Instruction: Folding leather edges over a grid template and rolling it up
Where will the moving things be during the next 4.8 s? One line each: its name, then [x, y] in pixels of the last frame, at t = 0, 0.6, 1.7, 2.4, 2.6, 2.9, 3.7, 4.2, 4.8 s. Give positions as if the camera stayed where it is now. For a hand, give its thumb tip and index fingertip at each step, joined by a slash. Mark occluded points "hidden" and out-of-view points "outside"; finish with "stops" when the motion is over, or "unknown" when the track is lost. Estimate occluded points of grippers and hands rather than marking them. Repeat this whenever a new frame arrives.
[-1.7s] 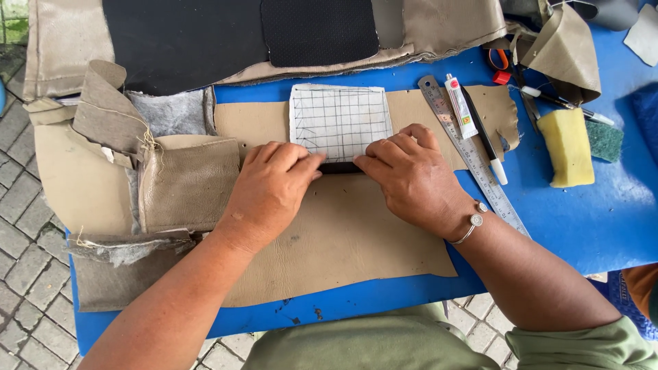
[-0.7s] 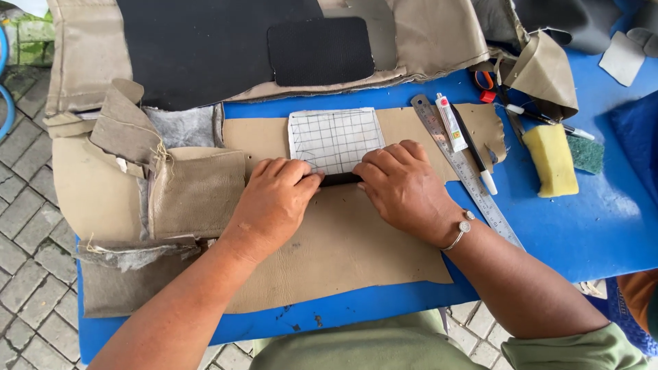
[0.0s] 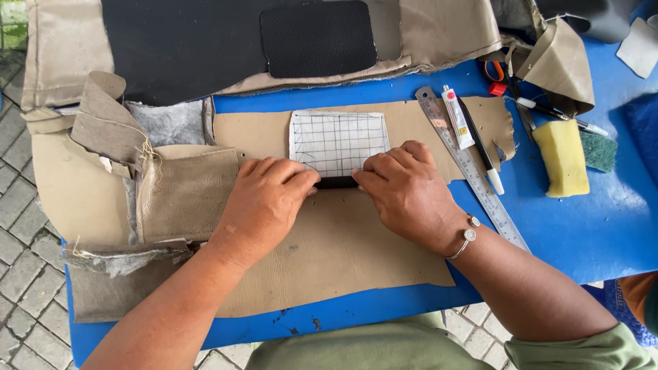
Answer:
right hand: [355, 182]/[362, 179] [358, 181]/[361, 176] [358, 174]/[358, 170] [367, 173]/[360, 170] [368, 171]/[360, 167] [363, 174]/[354, 166] [360, 175]/[357, 170] stops

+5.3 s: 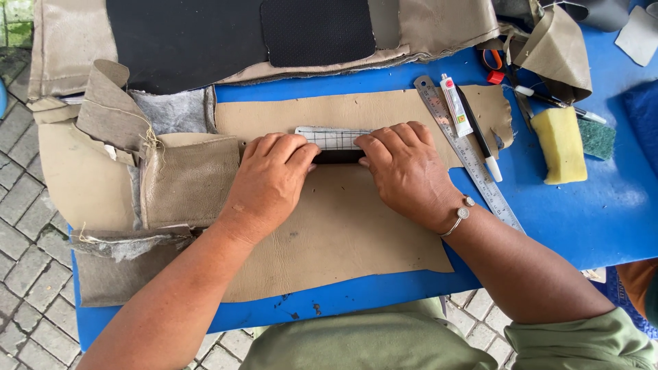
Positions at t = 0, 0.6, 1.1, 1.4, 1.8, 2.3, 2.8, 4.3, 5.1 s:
black leather patch with white grid backing: [338, 146] [337, 153] [336, 151] [333, 150] [335, 159] [336, 147] [337, 166] [348, 177] [342, 177]
left hand: [309, 164]/[314, 151] [313, 166]/[315, 151] [312, 164]/[312, 153] [311, 158]/[311, 146] [309, 167]/[311, 151] [313, 161]/[312, 139] [311, 163]/[313, 154] [303, 132]/[309, 129] [304, 147]/[303, 147]
right hand: [358, 157]/[361, 140] [360, 158]/[364, 152] [364, 154]/[364, 145] [359, 151]/[355, 142] [364, 155]/[360, 151] [357, 152]/[362, 134] [357, 162]/[360, 151] [357, 137]/[357, 134] [364, 137]/[360, 141]

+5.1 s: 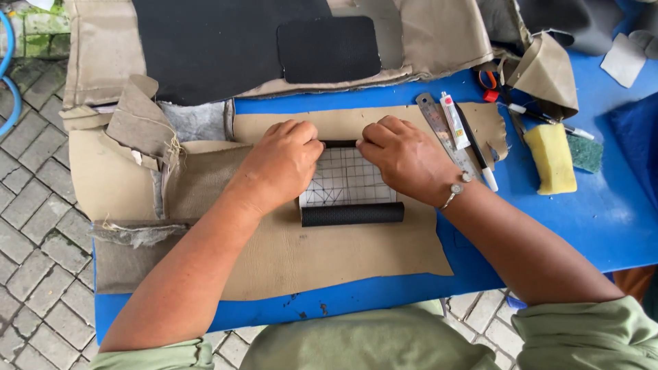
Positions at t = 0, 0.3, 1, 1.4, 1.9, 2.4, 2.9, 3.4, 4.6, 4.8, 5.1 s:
left hand: [314, 156]/[313, 156] [320, 151]/[324, 133] [317, 164]/[320, 158] [315, 159]/[324, 140] [315, 161]/[320, 154] [317, 152]/[320, 156] [317, 150]/[315, 143] [317, 151]/[325, 137] [313, 149]/[315, 147] [317, 155]/[316, 159] [316, 160]/[317, 149]
right hand: [370, 148]/[366, 151] [370, 150]/[363, 143] [373, 159]/[369, 161] [369, 158]/[361, 154] [365, 164]/[363, 156] [372, 152]/[367, 154] [367, 150]/[370, 143] [372, 152]/[372, 148] [369, 152]/[373, 145] [371, 158]/[373, 157] [375, 156]/[372, 144]

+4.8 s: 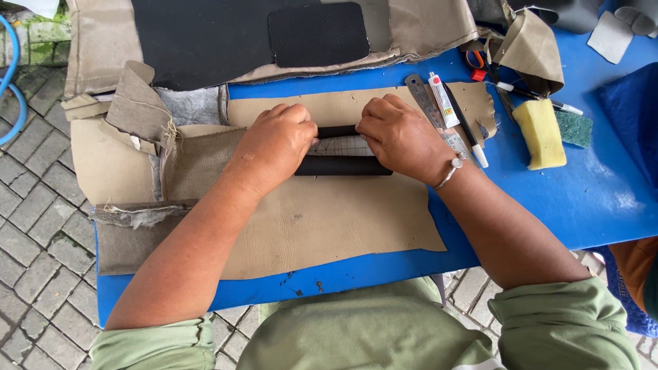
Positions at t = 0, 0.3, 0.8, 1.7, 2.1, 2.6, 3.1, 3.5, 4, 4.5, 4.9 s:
black leather patch with white grid backing: [341, 151] [343, 152] [342, 156] [343, 167] [341, 166] [340, 162] [342, 160] [341, 152] [340, 158] [344, 159] [342, 150]
left hand: [308, 135]/[308, 139] [308, 141]/[309, 130] [311, 143]/[313, 138] [305, 158]/[311, 157] [308, 151]/[305, 143] [309, 159]/[309, 145] [311, 156]/[310, 139] [308, 150]/[311, 141] [309, 164]/[310, 145] [312, 162]/[318, 151] [313, 163]/[316, 144]
right hand: [361, 136]/[363, 134] [365, 134]/[362, 121] [367, 139]/[367, 137] [365, 153]/[366, 150] [364, 141]/[369, 137] [366, 155]/[368, 141] [369, 152]/[365, 137] [368, 149]/[369, 140] [367, 160]/[364, 143] [367, 162]/[362, 149] [366, 155]/[366, 143]

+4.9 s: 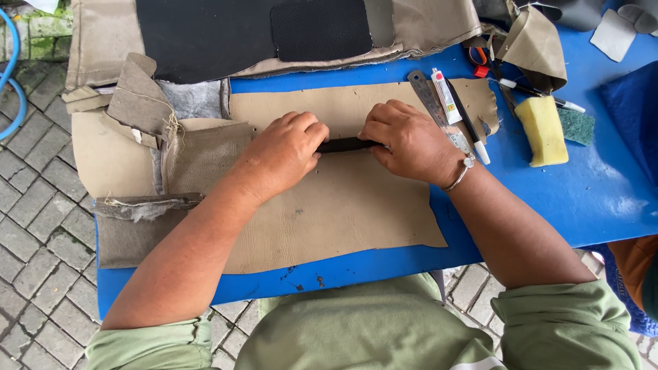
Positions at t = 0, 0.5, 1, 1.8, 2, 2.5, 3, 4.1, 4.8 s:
black leather patch with white grid backing: [344, 145] [346, 156] [341, 118] [339, 110] [340, 108] [338, 107] [338, 109] stops
left hand: [315, 157]/[318, 138] [324, 168]/[326, 146] [314, 148]/[319, 147] stops
right hand: [368, 150]/[368, 138] [366, 161]/[357, 140] [355, 158]/[358, 143] [358, 149]/[365, 146] [361, 142]/[364, 134] [360, 146]/[365, 141] [360, 150]/[365, 142] [365, 137]/[365, 134] [365, 138]/[366, 130]

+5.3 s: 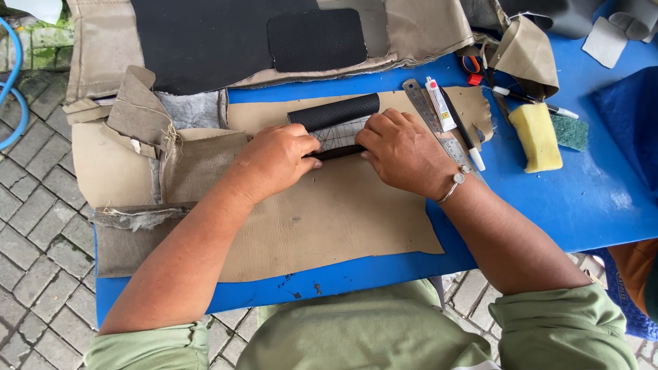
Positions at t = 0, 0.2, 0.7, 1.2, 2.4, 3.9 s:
black leather patch with white grid backing: [335, 127] [334, 126] [332, 112] [333, 117] [332, 117] [334, 122]
left hand: [315, 164]/[314, 155] [315, 161]/[315, 151] [314, 151]/[318, 129] [319, 166]/[316, 152] [319, 156]/[315, 147] [316, 158]/[314, 137]

